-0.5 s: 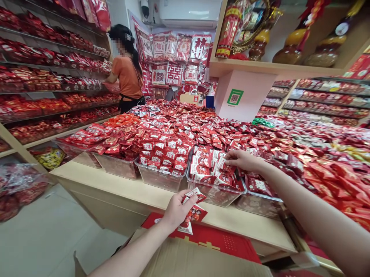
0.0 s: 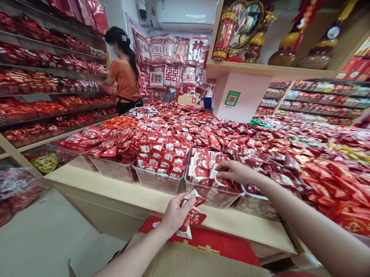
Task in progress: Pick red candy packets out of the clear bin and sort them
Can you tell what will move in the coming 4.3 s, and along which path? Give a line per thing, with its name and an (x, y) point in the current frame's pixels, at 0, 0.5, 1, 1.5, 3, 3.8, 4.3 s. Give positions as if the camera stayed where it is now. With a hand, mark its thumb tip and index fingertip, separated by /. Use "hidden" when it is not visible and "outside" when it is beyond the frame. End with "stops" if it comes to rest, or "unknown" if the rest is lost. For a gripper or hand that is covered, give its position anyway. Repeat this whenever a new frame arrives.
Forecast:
red and white candy packet: (197, 216) (196, 216) (196, 216) (197, 217) (200, 224) stops
left hand: (194, 198)/(196, 197) (195, 198)/(196, 197) (194, 197)/(195, 198) (195, 198)/(197, 199) (196, 200)/(202, 203) (196, 199)/(199, 204) (196, 200)/(199, 206)
right hand: (217, 174)/(216, 173) (224, 179)/(219, 173) (225, 172)/(224, 168) (223, 175)/(219, 175) (230, 158)/(226, 156) (223, 161)/(221, 161) (222, 171)/(223, 174)

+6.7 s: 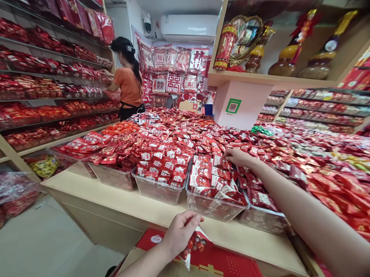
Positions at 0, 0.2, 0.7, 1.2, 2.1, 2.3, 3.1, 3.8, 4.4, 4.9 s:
red and white candy packet: (202, 242) (201, 241) (201, 241) (202, 240) (205, 227) (205, 228) (234, 167) (230, 167) (229, 171) hidden
red and white candy packet: (186, 255) (186, 255) (186, 256) (187, 254) (185, 254) (185, 251) (186, 261) (187, 262) (187, 264) hidden
left hand: (199, 215)/(202, 222) (199, 216)/(203, 222) (200, 216)/(203, 223) (200, 215)/(203, 222) (201, 216)/(200, 223) (201, 214)/(200, 224) (207, 232)/(208, 231) (207, 235)/(208, 232) (207, 237)/(208, 235) (230, 170)/(228, 168)
right hand: (227, 158)/(224, 159) (225, 162)/(221, 163) (233, 162)/(229, 162) (236, 172)/(237, 174) (212, 227)/(212, 232) (214, 240)/(209, 229) (234, 170)/(234, 165) (231, 170)/(231, 171) (231, 172)/(226, 166) (233, 173)/(230, 169)

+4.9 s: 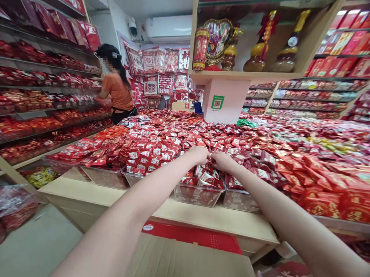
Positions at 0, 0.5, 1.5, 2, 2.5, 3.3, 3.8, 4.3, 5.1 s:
red and white candy packet: hidden hidden (169, 183) (196, 204) (200, 198) (219, 164) (222, 169) hidden hidden
left hand: (208, 161)/(208, 160) (205, 165)/(201, 163) (178, 160)/(180, 165) (198, 190)/(197, 186) (199, 194)/(195, 193) (194, 194)/(199, 189) (225, 178)/(221, 176) (224, 170)/(219, 170) (215, 161)/(215, 156)
right hand: (214, 164)/(212, 161) (215, 162)/(215, 164) (207, 170)/(207, 173) (198, 201)/(199, 203) (206, 200)/(207, 197) (219, 163)/(218, 165) (224, 172)/(226, 175) unknown

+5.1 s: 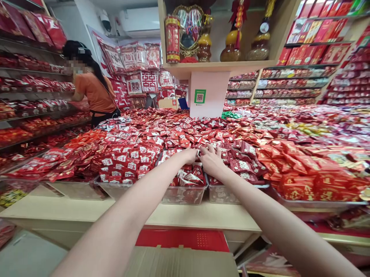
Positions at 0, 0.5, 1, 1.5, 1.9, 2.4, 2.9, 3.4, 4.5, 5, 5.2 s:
left hand: (198, 159)/(199, 153) (190, 160)/(189, 159) (182, 171)/(185, 172) (180, 175)/(180, 177) (178, 169)/(182, 156) (180, 175)/(181, 175) (179, 175)/(183, 172) (179, 176)/(182, 170) unknown
right hand: (204, 160)/(201, 160) (206, 164)/(202, 163) (199, 179)/(197, 180) (197, 173)/(193, 168) (194, 167)/(188, 165) (190, 171)/(188, 170) (187, 174)/(187, 173) (187, 176)/(186, 175) unknown

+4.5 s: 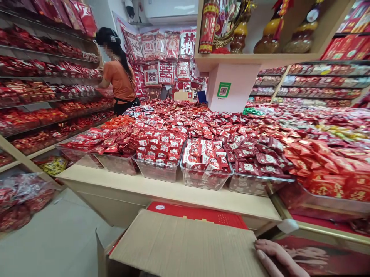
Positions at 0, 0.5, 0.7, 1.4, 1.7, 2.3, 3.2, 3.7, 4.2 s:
red and white candy packet: hidden hidden (221, 162) (210, 191) (206, 196) (199, 195) (202, 209) (203, 215) (203, 213)
red and white candy packet: hidden hidden hidden hidden hidden (217, 163) (213, 164) (207, 196) (211, 187)

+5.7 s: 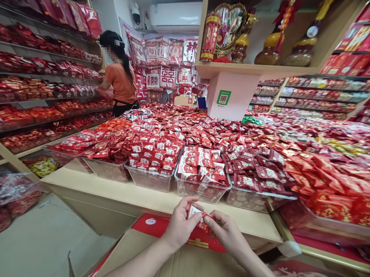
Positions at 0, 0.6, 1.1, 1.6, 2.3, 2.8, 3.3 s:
red and white candy packet: (195, 215) (200, 220) (201, 222) (201, 225) (200, 217) (205, 216) (214, 168)
red and white candy packet: (203, 222) (212, 174) (207, 173) (204, 172) hidden hidden hidden
left hand: (202, 214)/(197, 201) (200, 210)/(198, 203) (200, 213)/(199, 206) (202, 216)/(201, 209) (199, 208)/(194, 203) (197, 203)/(197, 199) (199, 210)/(199, 206)
right hand: (203, 218)/(208, 229) (213, 173)/(211, 173) (209, 169)/(210, 172) (208, 169)/(205, 171) (205, 219)/(209, 227) (213, 217)/(216, 227) (216, 168)/(218, 166)

